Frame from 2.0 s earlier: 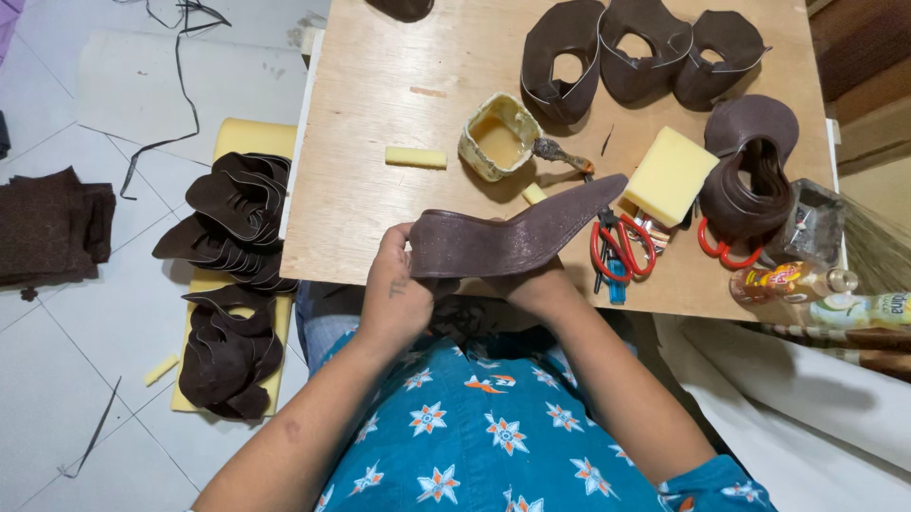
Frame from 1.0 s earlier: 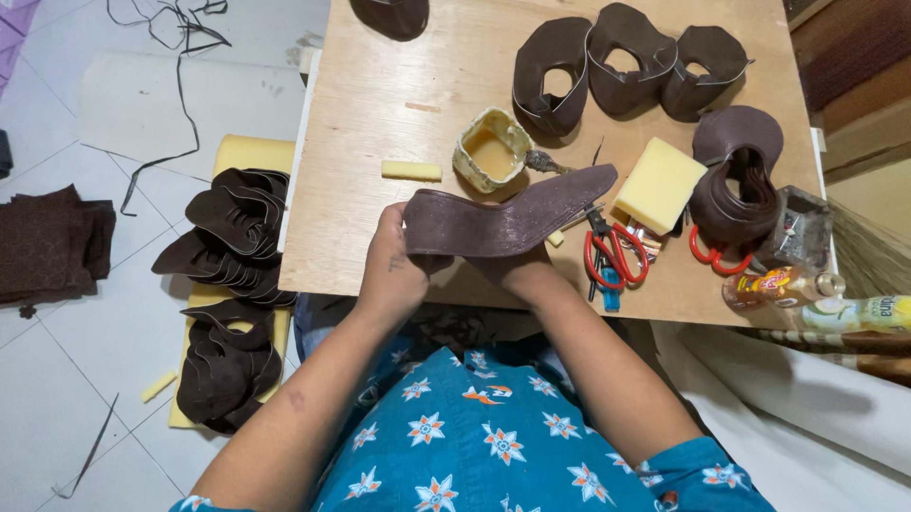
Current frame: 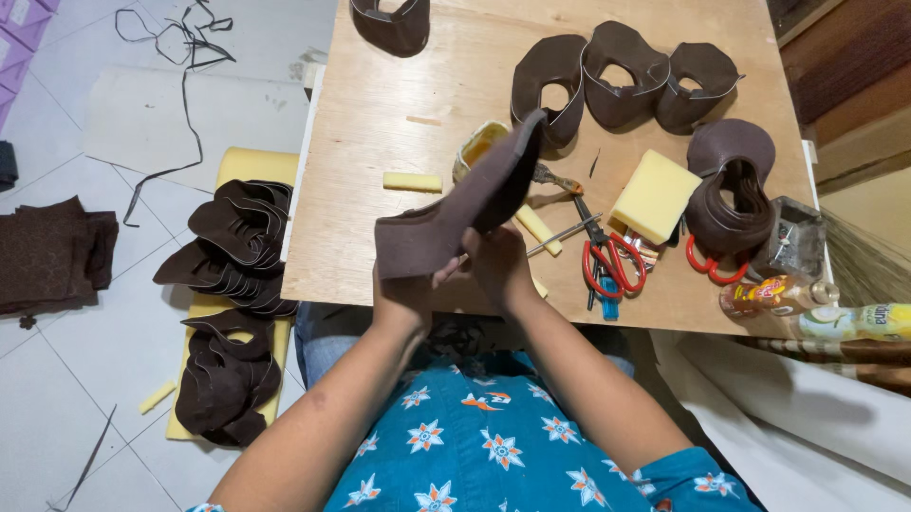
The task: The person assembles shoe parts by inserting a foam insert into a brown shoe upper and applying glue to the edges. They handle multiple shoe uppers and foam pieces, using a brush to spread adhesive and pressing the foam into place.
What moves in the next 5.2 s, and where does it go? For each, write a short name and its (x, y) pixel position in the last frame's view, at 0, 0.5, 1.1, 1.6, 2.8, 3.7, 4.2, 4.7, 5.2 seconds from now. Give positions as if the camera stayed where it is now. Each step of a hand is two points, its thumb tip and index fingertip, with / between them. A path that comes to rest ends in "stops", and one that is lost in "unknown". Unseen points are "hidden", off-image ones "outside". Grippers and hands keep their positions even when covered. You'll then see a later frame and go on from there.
brown shoe upper: (458, 213) (471, 225) (448, 227) (448, 259) (421, 336) (430, 328) (426, 324) (421, 330) (434, 320)
left hand: (422, 241)/(418, 221) (424, 241)/(425, 221) (418, 236)/(420, 220) (423, 233)/(414, 217) (445, 271)/(447, 244) (440, 261)/(444, 270) (434, 266)/(449, 256) (431, 274)/(444, 253) (430, 272)/(442, 253)
right hand: (465, 232)/(460, 240) (465, 232)/(462, 220) (461, 233)/(448, 224) (470, 250)/(465, 230) (463, 267)/(455, 251) (455, 271)/(449, 250) (466, 268)/(471, 249) (457, 268)/(463, 250) (501, 237)/(505, 225)

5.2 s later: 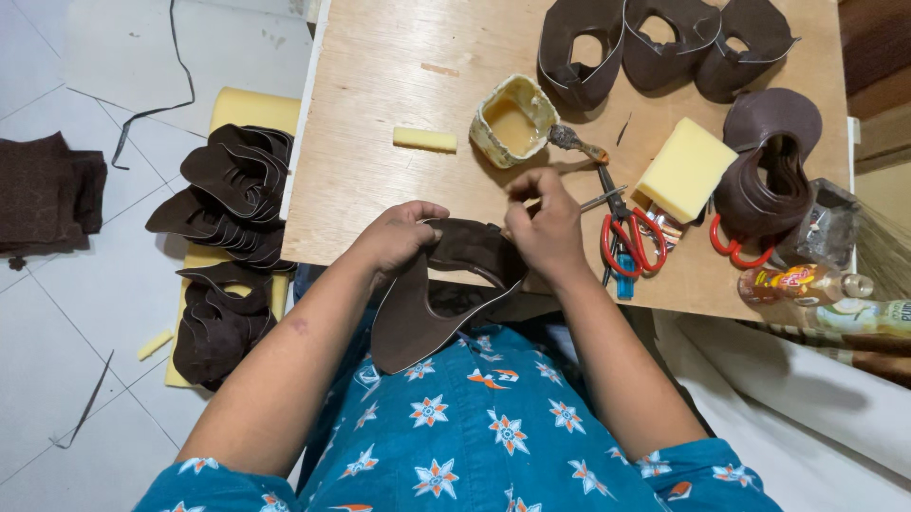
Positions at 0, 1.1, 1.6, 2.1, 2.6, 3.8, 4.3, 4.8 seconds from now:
brown shoe upper: (438, 287) (450, 275) (440, 197) (488, 202) (469, 201) (160, 327) (172, 299) (204, 270)
left hand: (436, 237)/(449, 217) (426, 212)/(437, 177) (470, 190)/(492, 194) (456, 181)/(494, 179) (429, 173)/(462, 159) (186, 332)/(174, 326) (223, 300)/(209, 295) (326, 361)/(335, 349)
right hand: (514, 205)/(519, 192) (497, 216)/(503, 201) (483, 235)/(494, 204) (506, 265)/(521, 213) (534, 236)/(536, 172) (469, 272)/(461, 242) (472, 275)/(465, 248) (469, 280)/(462, 259)

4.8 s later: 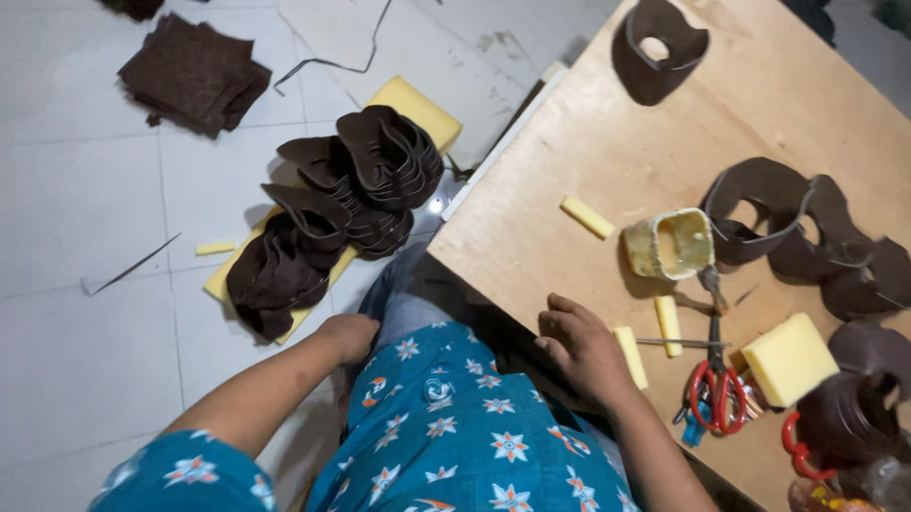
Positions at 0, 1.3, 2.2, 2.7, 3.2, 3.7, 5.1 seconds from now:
brown shoe upper: (754, 210) (735, 204) (754, 149) (682, 136) (682, 185) (669, 194) (666, 241)
red-handled scissors: (716, 381) (716, 381) (716, 381) (716, 381) (700, 364) (707, 398) (644, 338)
left hand: (366, 340)/(376, 333) (543, 244)/(530, 240) (654, 235)/(622, 180) (638, 191)/(652, 162) (619, 206)/(621, 189) (616, 194)/(620, 170) (630, 240)/(634, 200)
right hand: (542, 343)/(545, 322) (734, 225)/(727, 238) (688, 237)/(705, 216) (662, 332)/(681, 333) (658, 369)/(685, 364) (678, 388)/(686, 413) (600, 328)/(587, 324)

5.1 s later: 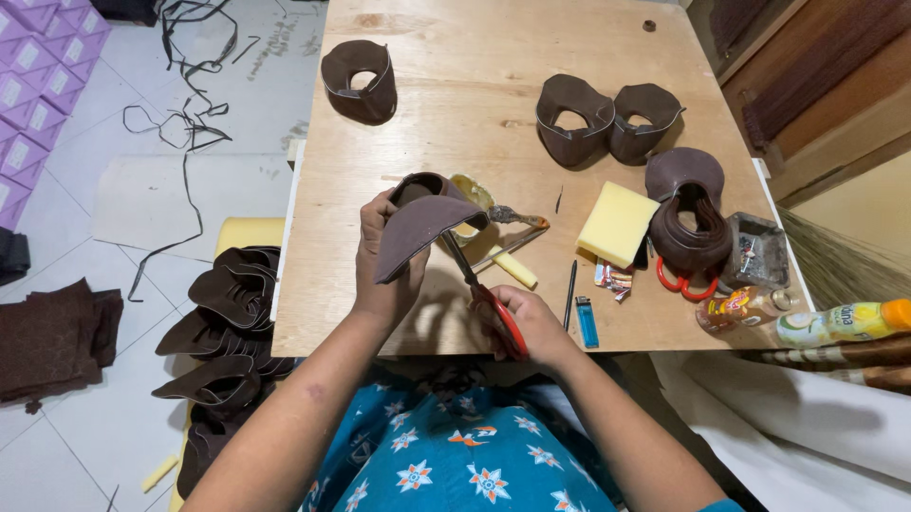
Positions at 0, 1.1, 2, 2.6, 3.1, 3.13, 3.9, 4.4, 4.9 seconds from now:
brown shoe upper: (424, 220) (414, 227) (358, 317) (373, 305) (375, 303) (377, 303) (390, 308) stops
red-handled scissors: (484, 299) (477, 304) (567, 280) (549, 282) stops
yellow foam strip: (514, 267) (514, 267) (514, 267) (510, 263) (457, 284) (449, 284) (428, 270) stops
thin metal rod: (505, 250) (505, 250) (505, 250) (505, 250) (505, 250) (505, 250) (505, 250) (459, 273) (512, 265)
left hand: (430, 231)/(399, 203) (420, 241)/(395, 215) (430, 295)/(416, 295) (425, 270)/(404, 250) (429, 276)/(410, 248) (430, 276)/(414, 247) (437, 280)/(430, 275) (433, 278)/(427, 267) (434, 276)/(424, 258)
right hand: (481, 308)/(476, 311) (483, 319)/(485, 322) (574, 298)/(601, 288) (511, 283)/(525, 264) (474, 295)/(474, 286) (465, 294)/(464, 285) (437, 274)/(444, 270) (485, 264)/(475, 250) (525, 274)/(536, 271)

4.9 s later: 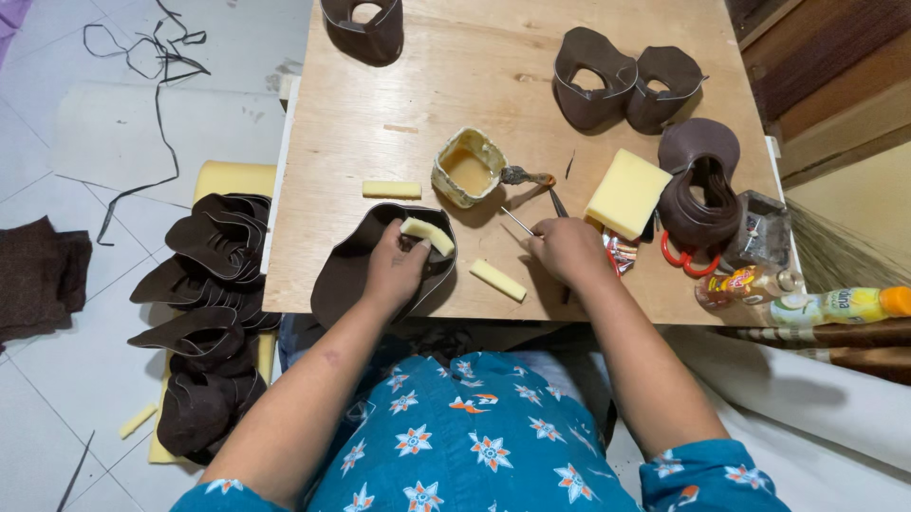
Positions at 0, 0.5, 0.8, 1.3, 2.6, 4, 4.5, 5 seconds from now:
brown shoe upper: (382, 265) (381, 268) (382, 268) (383, 268) (343, 157) (337, 172) (330, 168) (392, 172)
yellow foam strip: (428, 235) (432, 239) (419, 239) (486, 235) (498, 251) stops
square glue pot: (468, 168) (468, 168) (468, 168) (468, 168) (468, 168) (484, 156) (472, 162) (464, 200)
orange-handled glue brush: (528, 176) (528, 176) (528, 176) (528, 176) (528, 178) (539, 179) (538, 183) (529, 211)
left hand: (433, 235)/(423, 216) (437, 244)/(422, 221) (436, 247)/(428, 218) (441, 257)/(422, 239) (365, 220)/(361, 219) (358, 212)/(355, 241) (354, 204)/(359, 215) (398, 189)/(415, 185)
right hand: (526, 240)/(536, 237) (457, 241)/(460, 226) (435, 247)/(439, 235) (472, 237)/(483, 220) (521, 157)/(511, 182) (559, 153)/(518, 149) (564, 164)/(521, 158) (553, 189)/(504, 202)

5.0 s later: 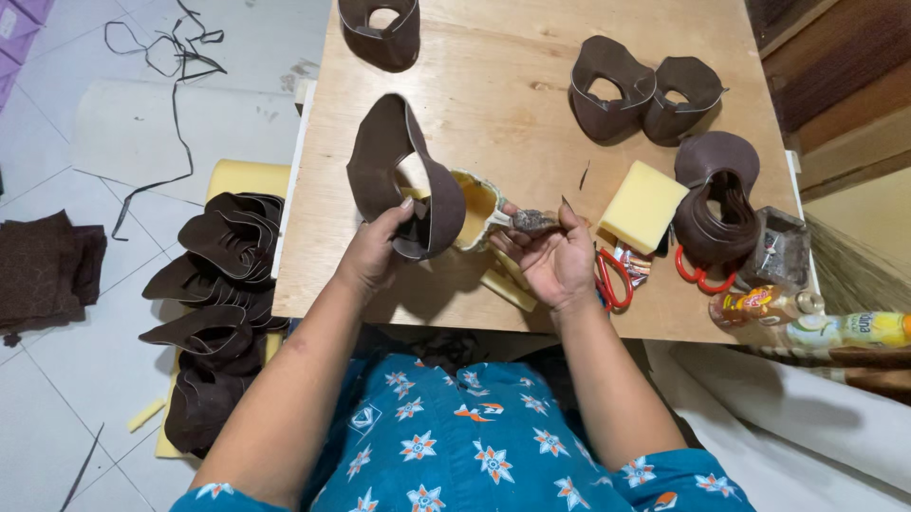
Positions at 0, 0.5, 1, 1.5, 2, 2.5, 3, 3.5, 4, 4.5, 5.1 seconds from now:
brown shoe upper: (404, 179) (415, 148) (440, 176) (382, 172) (359, 174) (355, 173) (351, 178) (338, 178) (345, 178) (425, 191) (402, 179)
square glue pot: (475, 209) (476, 181) (486, 176) stops
orange-handled glue brush: (541, 222) (568, 206) (565, 186) (513, 158) (526, 161) (425, 244) (429, 242) (410, 244) (434, 240) (503, 160) (453, 233)
left hand: (410, 197)/(427, 193) (432, 163)/(450, 165) (464, 191)/(468, 179) (388, 218)/(381, 215) (380, 217)/(375, 219) (379, 216)/(374, 222) (377, 219)/(373, 220) (359, 216)/(369, 216) (363, 218)/(378, 220) (387, 219)/(374, 217) (376, 208)/(365, 228)
right hand: (566, 200)/(516, 212) (583, 159)/(557, 187) (587, 141)/(540, 151) (488, 159)/(500, 151) (512, 164)/(518, 157) (414, 253)/(416, 239) (417, 249)/(416, 241) (400, 253)/(394, 241) (418, 245)/(410, 243) (483, 154)/(498, 147) (443, 242)/(444, 229)

